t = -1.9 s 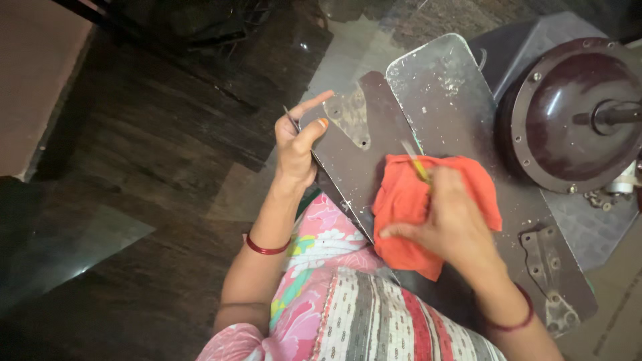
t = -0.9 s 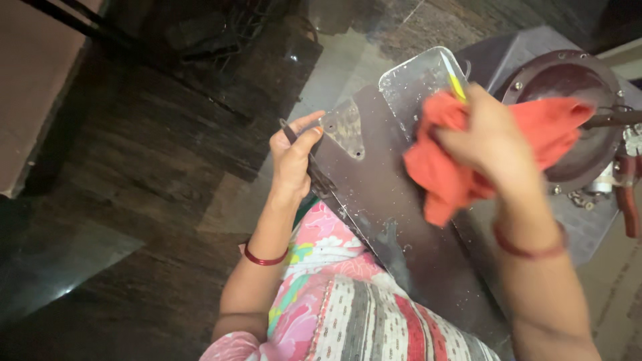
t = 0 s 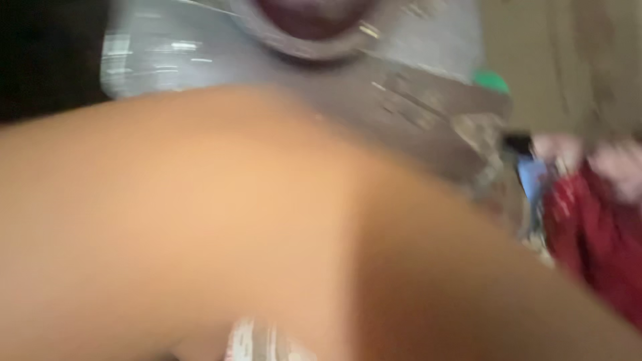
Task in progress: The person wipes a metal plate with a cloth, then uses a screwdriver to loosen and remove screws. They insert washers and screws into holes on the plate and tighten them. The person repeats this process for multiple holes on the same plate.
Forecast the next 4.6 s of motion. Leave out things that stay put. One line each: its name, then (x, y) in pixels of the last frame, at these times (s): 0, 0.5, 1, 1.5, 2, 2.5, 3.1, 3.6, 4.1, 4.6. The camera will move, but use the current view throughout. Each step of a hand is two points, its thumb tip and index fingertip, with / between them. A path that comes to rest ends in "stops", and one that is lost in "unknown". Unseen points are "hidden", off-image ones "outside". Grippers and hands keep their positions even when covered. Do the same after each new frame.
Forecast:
orange cloth: (248, 123) (151, 212) (379, 158) (313, 38) (421, 201) (609, 267) (524, 200) outside (486, 45) (551, 14)
yellow-handled screwdriver: hidden hidden (448, 158) (319, 52) (464, 266) (469, 236) (474, 197) outside (500, 64) outside
brown metal blade bracket: (244, 164) (230, 172) (210, 183) (257, 192) (283, 168) (358, 151) (355, 79) (317, 118) (405, 84) (438, 82)
left hand: (121, 237)/(54, 184) (151, 221)/(93, 156) (240, 166)/(224, 111) (261, 158)/(254, 133) (312, 153)/(299, 111) (376, 147)/(384, 105) (376, 90)/(377, 57) (337, 76)/(334, 45) (421, 95)/(440, 35) (446, 91)/(481, 19)
right hand: (82, 169)/(65, 128) (29, 246)/(10, 162) (408, 192)/(410, 172) (338, 87)/(323, 51) (461, 268)/(453, 243) (553, 245)/(573, 238) (463, 204)/(475, 181) (422, 21)/outside (509, 111)/(509, 73) (543, 47)/(562, 14)

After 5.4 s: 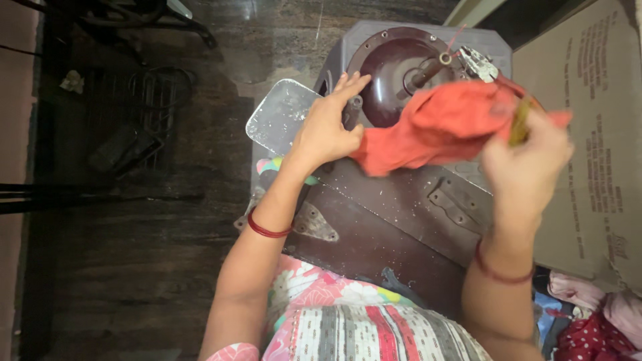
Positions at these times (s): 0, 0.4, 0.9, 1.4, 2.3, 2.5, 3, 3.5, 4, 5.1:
orange cloth: (453, 122) (385, 166) (353, 213) (308, 279) (319, 282) stops
yellow-handled screwdriver: (521, 120) (407, 157) (393, 192) (402, 236) (367, 210) (367, 202) (375, 205) (402, 143) (396, 186) (371, 132)
brown metal fan blade: (393, 251) (393, 251) (393, 251) (393, 251) (393, 251) (354, 251) (368, 254) (381, 217) (374, 221) (371, 215)
brown metal blade bracket: (352, 112) (353, 112) (318, 214) (303, 220) (282, 228) (291, 226) (296, 221) (272, 136) (303, 184) (331, 152)
left hand: (356, 126)/(367, 75) (358, 125)/(364, 73) (340, 221)/(336, 175) (311, 287)/(308, 245) (301, 230)/(281, 209) (312, 233)/(287, 207) (320, 230)/(302, 218) (289, 123)/(282, 130) (260, 154)/(284, 150) (286, 153)/(276, 140)
right hand: (497, 129)/(489, 107) (407, 176)/(413, 145) (370, 208)/(375, 184) (372, 243)/(367, 218) (348, 214)/(359, 198) (348, 214)/(358, 192) (356, 214)/(364, 199) (382, 147)/(392, 152) (377, 173)/(377, 177) (346, 147)/(349, 138)

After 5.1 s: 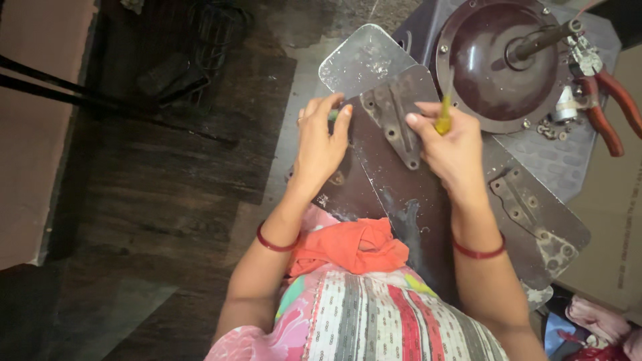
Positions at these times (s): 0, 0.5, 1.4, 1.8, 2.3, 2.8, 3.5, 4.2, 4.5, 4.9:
yellow-handled screwdriver: (444, 108) (448, 99) (442, 144) (432, 142) (432, 140) (426, 144) (444, 136) (434, 150) (442, 141) (438, 140)
brown metal fan blade: (419, 196) (413, 192) (410, 191) (406, 192) (409, 190) (409, 189) (413, 187) (405, 191) stops
brown metal blade bracket: (394, 120) (394, 105) (388, 92) (383, 87) (384, 87) (380, 88) (395, 90) (383, 92) stops
left hand: (349, 110)/(341, 95) (376, 100)/(367, 86) (373, 89)/(375, 90) (369, 87)/(371, 88) (374, 101)/(366, 89) (368, 100)/(363, 87) (367, 97)/(368, 80) (370, 93)/(364, 80) (371, 93)/(362, 82) (373, 94)/(358, 91)
right hand: (413, 118)/(416, 110) (409, 103)/(421, 90) (398, 147)/(420, 124) (396, 139)/(413, 119) (395, 140)/(412, 122) (390, 143)/(408, 128) (416, 134)/(416, 129) (408, 134)/(416, 125) (409, 137)/(415, 130) (407, 137)/(412, 122)

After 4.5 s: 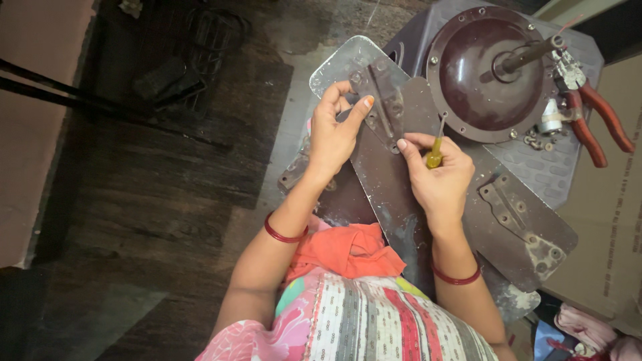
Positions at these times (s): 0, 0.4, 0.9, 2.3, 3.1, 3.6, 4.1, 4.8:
yellow-handled screwdriver: (436, 147) (432, 146) (429, 145) (426, 142) (424, 138) (474, 153) (390, 196) (380, 183)
brown metal blade bracket: (380, 102) (378, 103) (376, 103) (371, 105) (373, 108) (423, 94) (379, 115) (366, 110)
left hand: (369, 100)/(361, 89) (371, 102)/(356, 98) (369, 100)/(360, 93) (368, 114)/(352, 103) (370, 113)/(360, 119) (359, 110)/(362, 107) (355, 113)/(360, 112) (355, 113)/(356, 113)
right hand: (405, 142)/(411, 136) (403, 143)/(408, 128) (400, 143)/(403, 130) (394, 143)/(402, 141) (387, 147)/(400, 145) (437, 134)/(438, 140) (397, 161)/(397, 160) (376, 160)/(382, 154)

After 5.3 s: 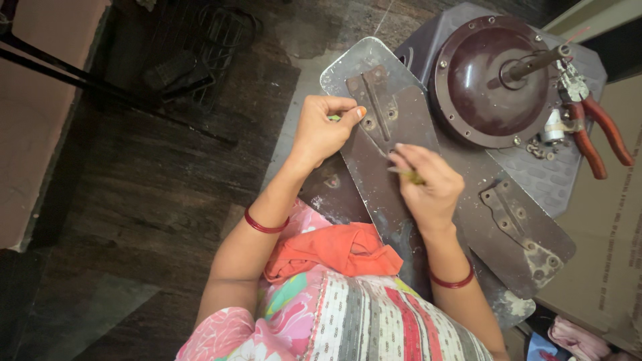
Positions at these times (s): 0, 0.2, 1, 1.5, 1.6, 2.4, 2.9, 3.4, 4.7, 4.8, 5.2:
yellow-handled screwdriver: (409, 175) (424, 173) (413, 167) (422, 155) (422, 155) (429, 151) (439, 155) (502, 177) (510, 190) stops
brown metal fan blade: (399, 199) (401, 199) (399, 200) (401, 200) (401, 200) (402, 200) (411, 206) (421, 208) (423, 212) stops
left hand: (363, 110)/(361, 112) (361, 110)/(360, 114) (359, 111)/(359, 113) (360, 113)/(357, 109) (361, 113)/(357, 109) (371, 119)/(363, 125) (374, 119)/(350, 131) (367, 112)/(350, 121) (368, 117)/(364, 121) (368, 118)/(363, 122) (370, 119)/(355, 127)
right hand: (396, 154)/(401, 145) (405, 156)/(409, 142) (394, 159)/(399, 148) (393, 157)/(401, 148) (393, 158)/(400, 149) (392, 160)/(398, 149) (421, 166)/(431, 150) (501, 195)/(509, 174) (537, 165)/(547, 154) (539, 167)/(550, 158) (517, 184)/(517, 175)

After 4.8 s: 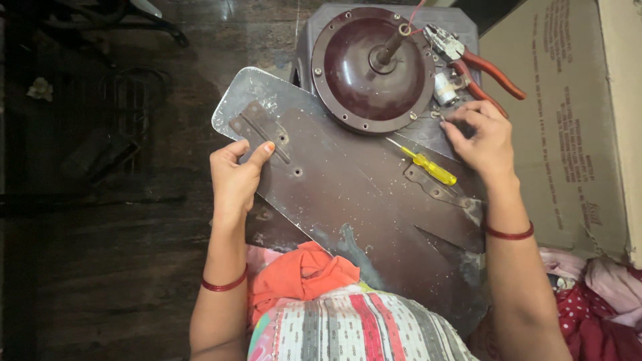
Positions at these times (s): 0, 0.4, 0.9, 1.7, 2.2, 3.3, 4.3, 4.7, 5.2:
brown metal fan blade: (356, 209) (361, 210) (359, 210) (383, 234) (338, 196) (350, 220) stops
brown metal blade bracket: (265, 135) (268, 134) (293, 130) (341, 144) (295, 136) (277, 135) stops
small metal screw: (441, 118) hidden hidden hidden hidden hidden (343, 175) stops
left hand: (272, 145)/(270, 150) (275, 145)/(265, 157) (301, 145)/(291, 155) (335, 160)/(292, 125) (293, 167)/(308, 167) (290, 164)/(288, 159) (290, 156)/(282, 161) (287, 157)/(282, 158) (290, 161)/(291, 155)
right hand: (445, 125)/(450, 114) (426, 151)/(423, 144) (358, 213)/(369, 181) (366, 189)/(393, 175) (335, 217)/(342, 222) (351, 170)/(346, 156) (347, 175)/(344, 168) stops

